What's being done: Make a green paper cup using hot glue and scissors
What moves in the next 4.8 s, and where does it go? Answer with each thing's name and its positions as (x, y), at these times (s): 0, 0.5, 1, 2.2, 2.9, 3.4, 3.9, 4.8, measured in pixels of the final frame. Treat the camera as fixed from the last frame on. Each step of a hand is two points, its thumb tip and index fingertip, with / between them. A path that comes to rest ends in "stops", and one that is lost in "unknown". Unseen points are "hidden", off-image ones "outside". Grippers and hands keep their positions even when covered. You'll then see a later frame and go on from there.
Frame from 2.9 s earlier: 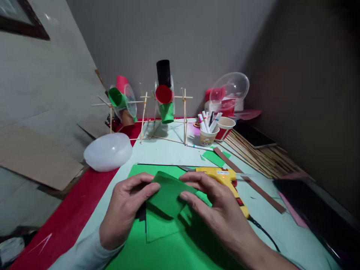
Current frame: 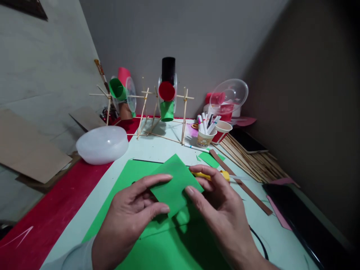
green paper tube: (175, 184) (172, 188) (176, 183) (184, 202) (173, 186) (171, 193) (173, 188) (171, 188)
left hand: (173, 204)/(169, 179) (167, 204)/(159, 187) (160, 173)/(161, 162) (169, 213)/(182, 186) (166, 205)/(169, 204) (165, 199)/(166, 194) (166, 201)/(172, 195) (163, 200)/(169, 179)
right hand: (187, 186)/(190, 172) (192, 200)/(195, 177) (185, 190)/(182, 172) (169, 222)/(180, 160) (197, 186)/(188, 173) (177, 210)/(185, 216) (174, 209)/(182, 215) (186, 203)/(180, 209)

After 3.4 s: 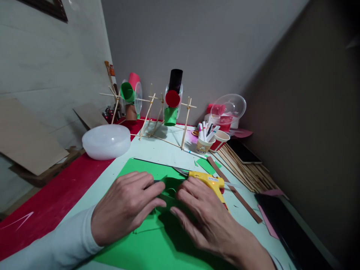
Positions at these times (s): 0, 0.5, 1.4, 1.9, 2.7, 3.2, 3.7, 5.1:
green paper tube: (169, 191) (171, 187) (169, 186) (175, 176) (165, 177) (168, 182) (158, 173) (153, 190)
left hand: (164, 196)/(164, 192) (164, 197)/(170, 192) (161, 198)/(168, 178) (159, 172)/(159, 164) (162, 178)/(157, 179) (168, 184)/(164, 188) (165, 178)/(161, 174) (153, 165)/(158, 163)
right hand: (173, 207)/(180, 214) (170, 206)/(178, 213) (183, 200)/(178, 203) (186, 195)/(179, 199) (178, 197)/(175, 193) (182, 184)/(185, 212) (223, 196)/(232, 209) unknown

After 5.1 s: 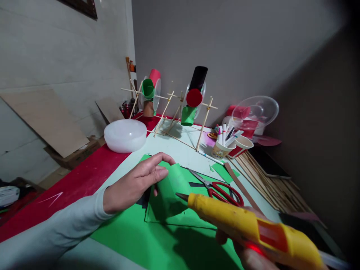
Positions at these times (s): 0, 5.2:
green paper tube: (170, 191) (182, 181)
left hand: (173, 167)/(176, 165) (173, 173)/(170, 180)

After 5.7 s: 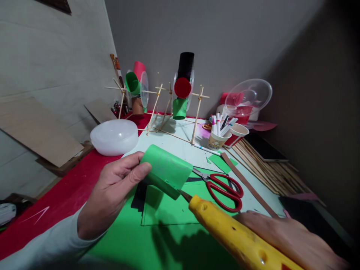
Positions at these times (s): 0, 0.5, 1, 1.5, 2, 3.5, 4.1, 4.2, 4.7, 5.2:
green paper tube: (166, 171) (163, 164) (161, 170) (156, 163) (156, 164) (170, 185) (179, 186) (178, 187) (175, 179) (168, 177)
yellow hot glue gun: hidden (267, 179) (226, 179) (213, 179) stops
left hand: (158, 165)/(160, 159) (158, 159)/(164, 154) (165, 169)/(163, 168) (162, 162)/(160, 159) (161, 165)/(162, 159) (175, 186)/(175, 182) (180, 193)/(172, 195) (176, 188)/(169, 191) (174, 181)/(167, 184) (159, 167)/(160, 172)

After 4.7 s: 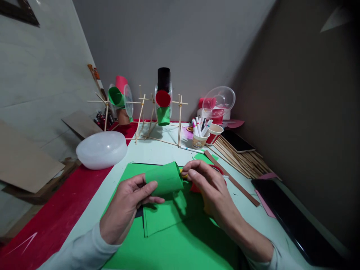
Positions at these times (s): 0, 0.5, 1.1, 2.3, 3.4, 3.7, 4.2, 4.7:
green paper tube: (164, 179) (159, 179) (155, 176) (153, 175) (162, 184) (170, 185) (170, 180) (167, 183)
left hand: (163, 181)/(158, 186) (149, 172)/(151, 176) (149, 169)/(152, 167) (149, 170)/(149, 173) (157, 177)/(157, 182) (157, 178)/(162, 179) (167, 190)/(170, 178) (160, 193)/(166, 165)
right hand: (188, 169)/(185, 173) (196, 164)/(200, 181) (174, 172)/(169, 178) (188, 173)/(192, 189) (157, 208)/(172, 151) (161, 192)/(173, 154) (164, 191)/(169, 159) (162, 197)/(165, 167)

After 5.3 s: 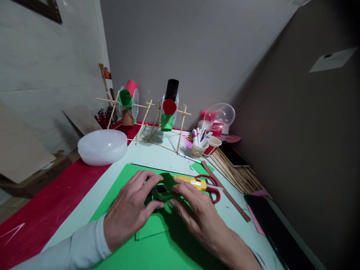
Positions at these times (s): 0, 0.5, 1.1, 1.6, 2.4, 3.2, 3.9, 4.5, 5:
green paper tube: (164, 188) (163, 190) (176, 158) (176, 157) (174, 156) (172, 153) (153, 165) (164, 176) (161, 176)
left hand: (160, 197)/(164, 182) (157, 199)/(167, 186) (155, 186)/(159, 163) (153, 185)/(160, 173) (153, 185)/(161, 182) (152, 173)/(153, 162) (153, 173)/(150, 158) (156, 176)/(151, 162) (152, 170)/(149, 159)
right hand: (172, 201)/(167, 195) (173, 204)/(170, 208) (182, 163)/(181, 165) (184, 162)/(180, 151) (168, 161)/(169, 151) (164, 153)/(170, 139) (148, 164)/(157, 149) (158, 178)/(169, 157) (165, 197)/(175, 158)

